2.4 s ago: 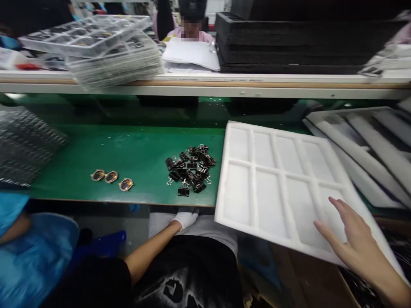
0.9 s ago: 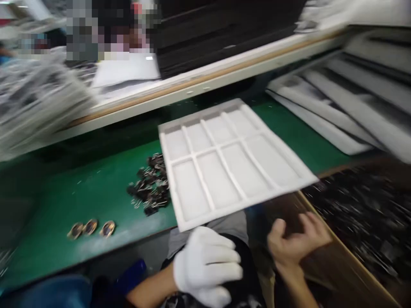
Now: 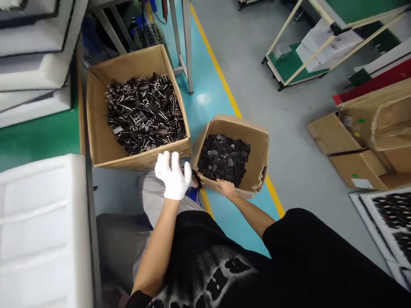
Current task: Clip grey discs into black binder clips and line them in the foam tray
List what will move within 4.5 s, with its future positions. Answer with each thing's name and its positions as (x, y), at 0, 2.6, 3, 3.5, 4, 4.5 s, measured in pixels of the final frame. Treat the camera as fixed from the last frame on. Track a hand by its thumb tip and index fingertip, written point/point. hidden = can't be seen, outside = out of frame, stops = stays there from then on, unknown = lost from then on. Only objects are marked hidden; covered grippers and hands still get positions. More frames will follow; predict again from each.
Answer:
left hand: (185, 164)/(174, 154) (218, 186)/(213, 182) (224, 153)/(218, 152) unknown

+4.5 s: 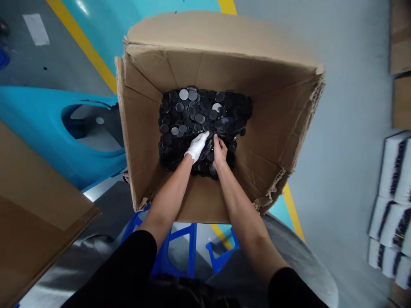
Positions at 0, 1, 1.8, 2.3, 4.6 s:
right hand: (215, 136)/(213, 138) (194, 281)/(210, 208) unknown

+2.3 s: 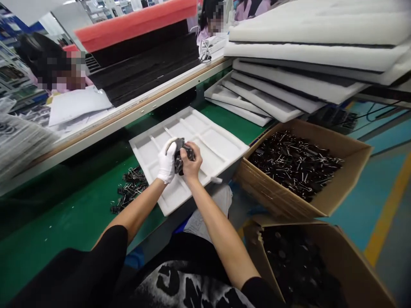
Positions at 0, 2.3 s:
handful of grey discs: (182, 156) (191, 168)
left hand: (176, 139)/(178, 138) (186, 172)/(184, 159)
right hand: (184, 145)/(185, 144) (200, 170)/(196, 171)

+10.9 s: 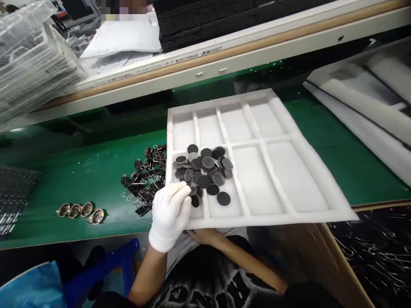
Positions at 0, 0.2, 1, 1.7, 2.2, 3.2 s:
white foam compartment tray: (241, 158) (241, 158) (237, 158) (231, 158) (225, 152) (225, 148)
left hand: (181, 197)/(187, 189) (184, 198)/(190, 192) (143, 214)/(130, 179) (125, 181)/(128, 166) (148, 149)/(150, 158) (111, 205)/(99, 193)
right hand: (192, 239)/(186, 232) (224, 262)/(212, 259) (256, 179)/(258, 167) (254, 179)/(258, 168) (257, 175)/(258, 169) (260, 180)/(258, 169)

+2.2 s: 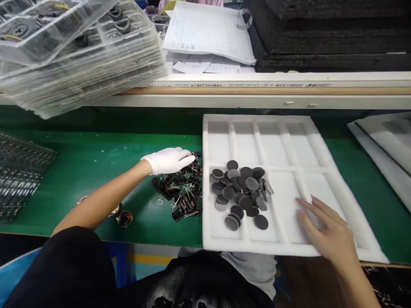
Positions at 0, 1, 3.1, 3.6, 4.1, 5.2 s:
white foam compartment tray: (276, 180) (285, 182) stops
gold watch case: (125, 218) (130, 215) hidden hidden hidden (185, 267)
gold watch case: (116, 210) (113, 207) hidden hidden hidden (169, 280)
gold watch case: (99, 207) (98, 210) hidden hidden hidden (151, 299)
left hand: (196, 158)/(188, 165) (137, 205)/(124, 189) outside outside outside outside
right hand: (302, 209)/(298, 200) (299, 213)/(296, 199) outside outside outside outside

